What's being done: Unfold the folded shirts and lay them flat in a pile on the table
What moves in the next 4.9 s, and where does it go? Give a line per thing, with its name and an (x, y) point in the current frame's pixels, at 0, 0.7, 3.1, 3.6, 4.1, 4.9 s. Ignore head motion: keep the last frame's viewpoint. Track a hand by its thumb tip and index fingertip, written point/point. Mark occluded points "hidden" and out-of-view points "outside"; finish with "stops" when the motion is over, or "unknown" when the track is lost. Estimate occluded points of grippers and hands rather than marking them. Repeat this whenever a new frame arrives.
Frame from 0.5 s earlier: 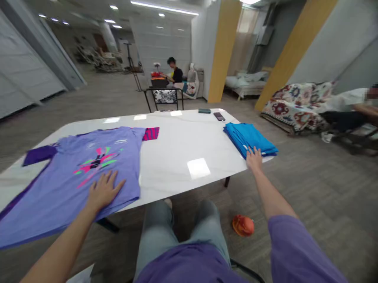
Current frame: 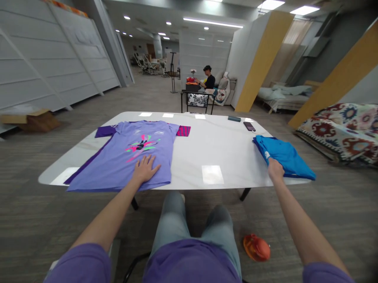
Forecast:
blue T-shirt with white logo: (283, 156) (219, 166) (302, 70) (198, 167) (222, 214) (220, 189)
left hand: (159, 165)/(155, 157) (160, 166)/(155, 157) (166, 124)/(181, 129) (199, 146)/(211, 146) (207, 195)/(207, 182) (150, 141)/(160, 139)
right hand: (255, 160)/(254, 159) (226, 168)/(224, 162) unknown

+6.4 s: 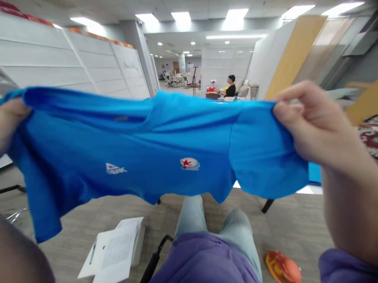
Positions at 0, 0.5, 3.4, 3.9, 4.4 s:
blue T-shirt with white logo: (151, 149) (140, 157) (163, 147) stops
blue T-shirt with white logo: (315, 173) (315, 173) (315, 173) (290, 161) (231, 169)
right hand: (275, 109)/(269, 108) (195, 110)/(196, 114) (311, 167)/(310, 163) (273, 161)/(268, 158) (228, 172)/(223, 167)

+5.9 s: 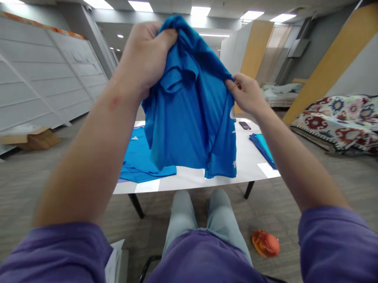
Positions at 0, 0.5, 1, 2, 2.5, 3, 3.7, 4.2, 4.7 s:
blue T-shirt with white logo: (192, 110) (160, 117) (181, 151) (176, 141) (55, 172) (113, 156) (150, 156) (146, 154) (148, 151)
right hand: (220, 88)/(224, 92) (212, 152)/(209, 152) (226, 87)/(222, 79) (246, 80)/(242, 87) (183, 122)/(187, 129) (151, 116)/(155, 121) (163, 127)/(165, 126) (163, 127)/(164, 128) (166, 130)/(171, 130)

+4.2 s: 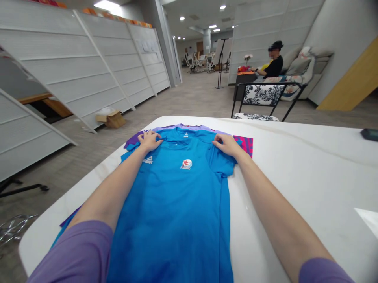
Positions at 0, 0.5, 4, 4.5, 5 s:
blue T-shirt with white logo: (168, 204) (171, 201) (124, 263) stops
left hand: (163, 140)/(161, 139) (163, 136)/(161, 136) outside outside outside
right hand: (212, 143)/(215, 144) (219, 151)/(227, 151) unknown

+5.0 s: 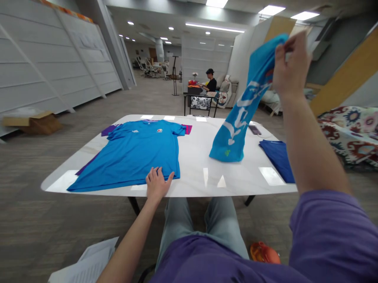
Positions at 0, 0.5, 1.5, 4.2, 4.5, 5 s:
turquoise T-shirt with green logo: (227, 172) (222, 160) (225, 166) (237, 163) (247, 152) (174, 131)
left hand: (172, 173)/(162, 167) (173, 174)/(164, 168) (214, 193)/(214, 196) (227, 151)/(227, 149) (210, 140)/(214, 140) unknown

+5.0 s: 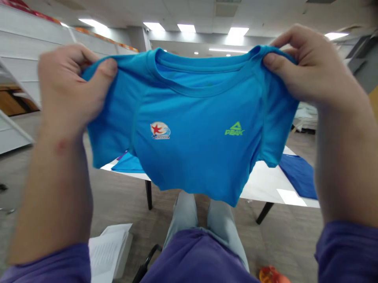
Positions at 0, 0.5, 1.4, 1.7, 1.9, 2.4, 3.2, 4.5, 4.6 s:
turquoise T-shirt with green logo: (195, 130) (149, 171) (169, 157) (167, 149) (165, 148) stops
navy blue T-shirt: (299, 174) (299, 174) (299, 174) (299, 174) (299, 174) (299, 174) (299, 174) (258, 173) (259, 172)
right hand: (272, 62)/(267, 53) (183, 121)/(180, 121) (186, 132)/(187, 130) (181, 164)/(181, 158) (184, 159)/(183, 160) (217, 168)/(217, 165) (299, 183)/(300, 182) (281, 167)/(284, 168) (279, 165)/(282, 167)

